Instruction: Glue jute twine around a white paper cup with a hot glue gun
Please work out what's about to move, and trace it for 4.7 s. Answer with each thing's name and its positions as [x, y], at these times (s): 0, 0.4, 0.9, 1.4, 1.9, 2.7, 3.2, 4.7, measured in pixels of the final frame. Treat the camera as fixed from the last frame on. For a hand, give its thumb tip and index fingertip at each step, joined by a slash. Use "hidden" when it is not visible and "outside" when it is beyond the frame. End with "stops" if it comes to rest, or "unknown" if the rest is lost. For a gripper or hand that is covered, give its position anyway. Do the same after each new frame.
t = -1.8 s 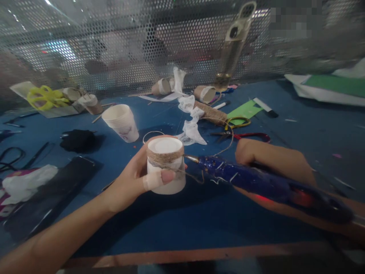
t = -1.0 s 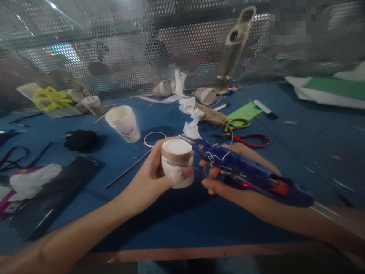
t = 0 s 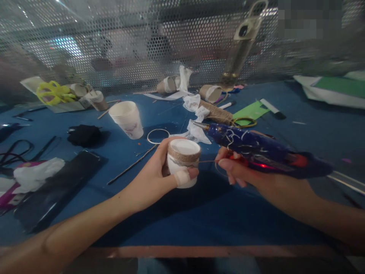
white paper cup with twine band: [183, 163] [182, 163] [182, 164] [184, 167] [185, 167] [184, 170] [186, 170] [192, 177]
left hand: [201, 171]/[188, 142] [201, 171]/[187, 144] [197, 171]/[188, 144] [199, 170]/[192, 148] [198, 171]/[193, 150] [198, 168]/[193, 153] [199, 170]/[195, 153] [201, 181]/[203, 158]

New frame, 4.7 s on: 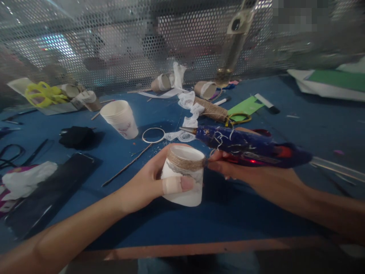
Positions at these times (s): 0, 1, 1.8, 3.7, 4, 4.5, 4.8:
white paper cup with twine band: [184, 176] [187, 177] [181, 168] [167, 162] [167, 159] [165, 156] [164, 157]
blue hot glue gun: [250, 148] [247, 147] [245, 145] hidden [269, 181] [267, 185] [267, 180]
jute twine strand: [207, 161] [209, 162] [204, 160] [214, 149] stops
left hand: [192, 180]/[194, 156] [196, 185]/[197, 157] [190, 170]/[189, 148] [171, 176]/[179, 142] [172, 174]/[176, 138] [178, 173]/[172, 140] [170, 173]/[171, 140]

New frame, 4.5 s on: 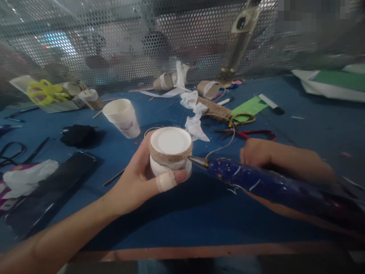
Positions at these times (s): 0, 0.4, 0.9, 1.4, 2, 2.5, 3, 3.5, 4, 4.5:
white paper cup with twine band: [171, 156] [169, 157] [171, 158] [173, 161] [171, 163] [174, 166] [185, 171] [186, 171] stops
blue hot glue gun: [278, 188] [277, 183] [279, 188] [279, 189] [279, 186] [279, 156] [281, 178] [281, 171] [270, 154] [262, 154]
jute twine strand: [219, 149] [219, 149] [219, 149] [219, 149] [219, 149] [219, 149] [212, 175] [212, 172] [212, 169] [211, 169]
left hand: [184, 174]/[177, 140] [176, 174]/[176, 140] [183, 176]/[179, 140] [176, 173]/[179, 140] [174, 173]/[179, 140] [180, 176]/[181, 141] [197, 186]/[191, 151] [196, 188]/[191, 149] [196, 193]/[190, 149] [198, 196]/[193, 150]
right hand: [238, 170]/[256, 182] [240, 170]/[256, 175] [238, 172]/[260, 181] [240, 175]/[261, 183] [240, 178]/[257, 180] [235, 151]/[251, 160] [215, 188]/[229, 179] [218, 171]/[233, 166] [213, 168]/[226, 170] [211, 169]/[223, 172]

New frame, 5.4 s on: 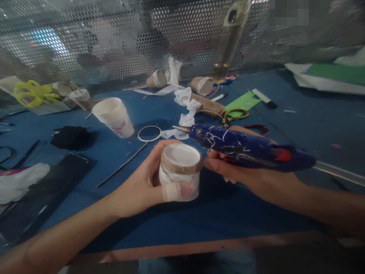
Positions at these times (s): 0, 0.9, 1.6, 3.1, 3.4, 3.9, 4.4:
white paper cup with twine band: [180, 173] [182, 176] [183, 172] [160, 158] [159, 159] [159, 157] [160, 155]
blue hot glue gun: [248, 148] [246, 150] [245, 147] [259, 169] [260, 171] [260, 173] hidden
jute twine strand: [204, 163] [204, 162] [204, 158] [209, 150] stops
left hand: [190, 198]/[186, 152] [191, 199]/[189, 154] [191, 183]/[190, 149] [165, 164]/[170, 139] [164, 167]/[168, 140] [161, 169]/[167, 136] [170, 171]/[166, 134]
right hand: [202, 160]/[215, 164] [200, 164]/[217, 160] [200, 167]/[216, 156] [209, 175]/[224, 173] [218, 171]/[232, 176] [220, 166]/[236, 173] unknown

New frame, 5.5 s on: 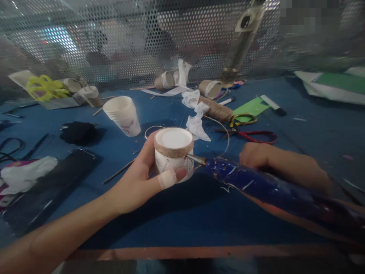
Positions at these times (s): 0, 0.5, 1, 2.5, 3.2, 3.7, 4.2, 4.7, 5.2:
white paper cup with twine band: [174, 155] [171, 157] [172, 159] [184, 163] [189, 163] [187, 163] [188, 167] [190, 170] [192, 172]
blue hot glue gun: [276, 192] [275, 185] [277, 192] hidden [279, 162] [280, 144] [279, 143] [275, 144] [270, 145]
jute twine strand: [222, 154] [222, 154] [222, 154] hidden [214, 167] [215, 160] stops
left hand: [183, 171]/[179, 136] [183, 174]/[179, 137] [182, 179]/[181, 142] [200, 182]/[190, 140] [206, 178]/[195, 141] [205, 178]/[193, 146] [200, 180]/[193, 152] [201, 181]/[198, 155] [201, 184]/[199, 158]
right hand: [230, 167]/[246, 180] [237, 171]/[251, 179] [235, 177]/[251, 184] unknown

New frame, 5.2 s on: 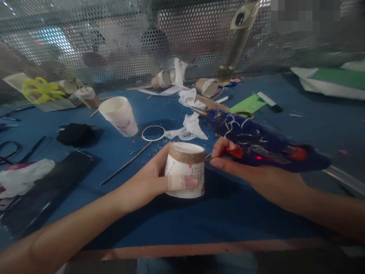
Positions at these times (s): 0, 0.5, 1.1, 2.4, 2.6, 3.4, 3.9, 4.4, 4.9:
white paper cup with twine band: [185, 170] [186, 173] [188, 173] [188, 171] [186, 169] [181, 163] [171, 157] [167, 156] [166, 157]
blue hot glue gun: [260, 142] [253, 141] [248, 140] [246, 144] [246, 144] [254, 144] [264, 144] [270, 167] [269, 163]
jute twine strand: [208, 157] [208, 158] [209, 160] [208, 161] [206, 161] [205, 159] [203, 158] [220, 132] [220, 132]
left hand: [194, 182]/[193, 156] [197, 184]/[195, 156] [199, 186]/[196, 156] [204, 182]/[196, 153] [201, 180]/[192, 151] [188, 167]/[187, 146] [173, 157]/[179, 140] [170, 154]/[180, 137] [162, 158]/[176, 136]
right hand: [205, 157]/[216, 159] [204, 159]/[213, 161] [203, 159]/[215, 164] [198, 161]/[212, 163] [199, 160]/[211, 163] [205, 161]/[213, 159] [212, 163]/[217, 160] [217, 171]/[237, 174] [224, 165]/[243, 171]

